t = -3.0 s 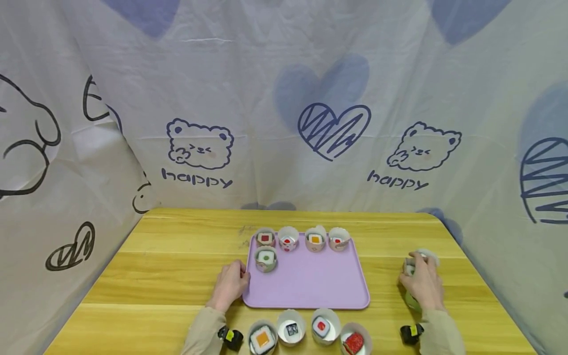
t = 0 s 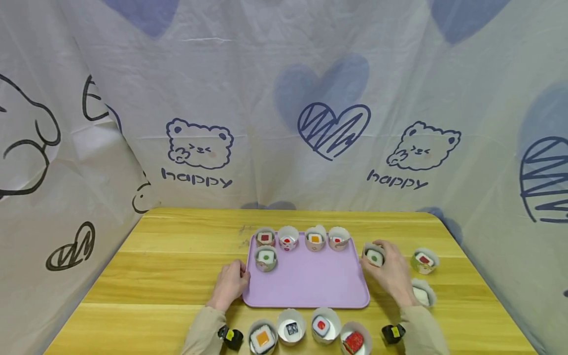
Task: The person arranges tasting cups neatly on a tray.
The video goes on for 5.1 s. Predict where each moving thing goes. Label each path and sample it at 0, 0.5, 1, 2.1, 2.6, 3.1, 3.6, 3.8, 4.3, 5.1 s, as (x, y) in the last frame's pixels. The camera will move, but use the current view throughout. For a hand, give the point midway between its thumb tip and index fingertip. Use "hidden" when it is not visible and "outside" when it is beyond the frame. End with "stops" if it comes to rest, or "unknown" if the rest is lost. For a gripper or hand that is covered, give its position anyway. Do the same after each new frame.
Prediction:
paper cup with green-dot sushi: (374, 257) (359, 257) (340, 262) (309, 253) (298, 250) (292, 248) (290, 253) (289, 255) (288, 256) (289, 259)
right hand: (363, 247) (347, 249) (328, 255) (300, 248) (291, 246) (284, 244) (282, 247) (282, 249) stops

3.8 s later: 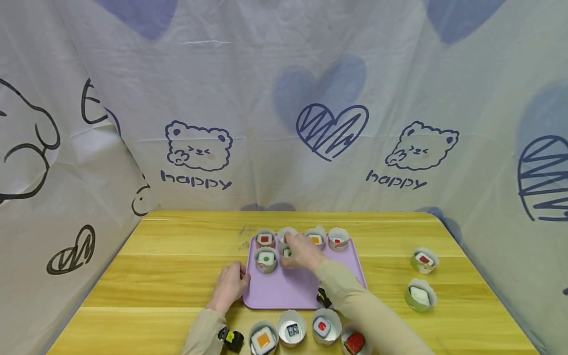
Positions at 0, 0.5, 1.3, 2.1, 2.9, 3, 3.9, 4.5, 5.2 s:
right hand: (282, 250) (282, 252) (282, 253) (282, 253) (285, 251) (286, 252) (315, 250) (342, 252) (375, 247)

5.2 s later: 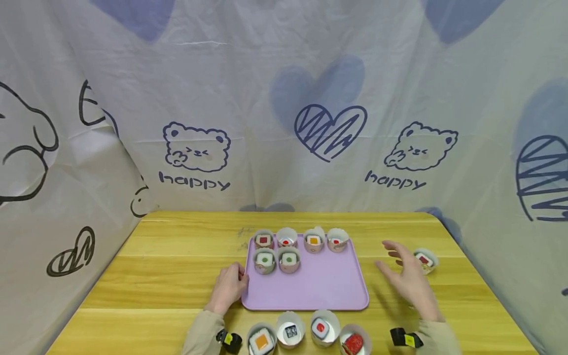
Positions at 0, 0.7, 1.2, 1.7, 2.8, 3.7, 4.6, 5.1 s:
paper cup with plain white sushi: (419, 296) (419, 296) (419, 296) (419, 294) (418, 290) (412, 270) (393, 261) (375, 259)
right hand: (373, 248) (399, 261) (404, 272) (401, 276) (405, 271) (402, 256) (381, 251) (363, 250)

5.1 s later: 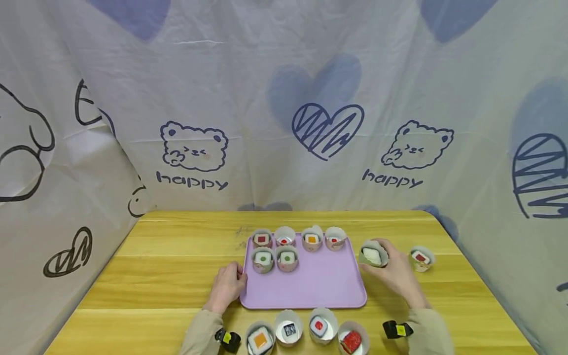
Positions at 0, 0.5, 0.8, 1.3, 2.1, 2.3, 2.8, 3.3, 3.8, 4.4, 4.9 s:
paper cup with plain white sushi: (373, 256) (356, 257) (347, 259) (336, 260) (329, 263) (328, 261) (319, 259) stops
right hand: (361, 249) (345, 251) (337, 252) (326, 256) (322, 256) (322, 257) (313, 255) stops

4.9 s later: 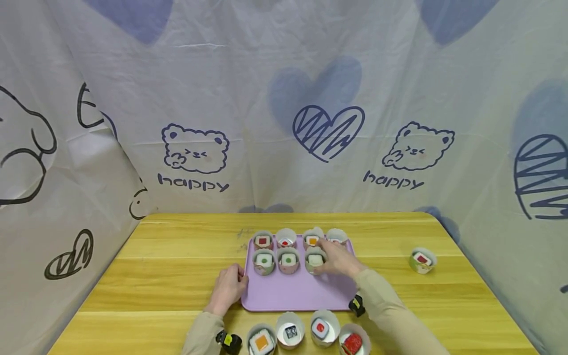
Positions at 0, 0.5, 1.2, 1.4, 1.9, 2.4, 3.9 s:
right hand: (311, 255) (313, 256) (328, 247) (340, 242) (378, 235) (405, 241) (416, 253)

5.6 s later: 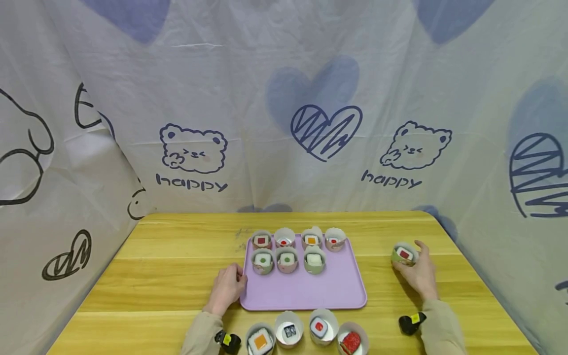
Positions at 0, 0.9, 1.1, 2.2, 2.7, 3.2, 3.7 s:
paper cup with red-square sushi: (405, 255) (384, 255) (379, 256) (355, 257) (346, 258) (342, 260) (341, 260)
right hand: (399, 248) (376, 249) (370, 250) (346, 252) (340, 253) (335, 255) (334, 254)

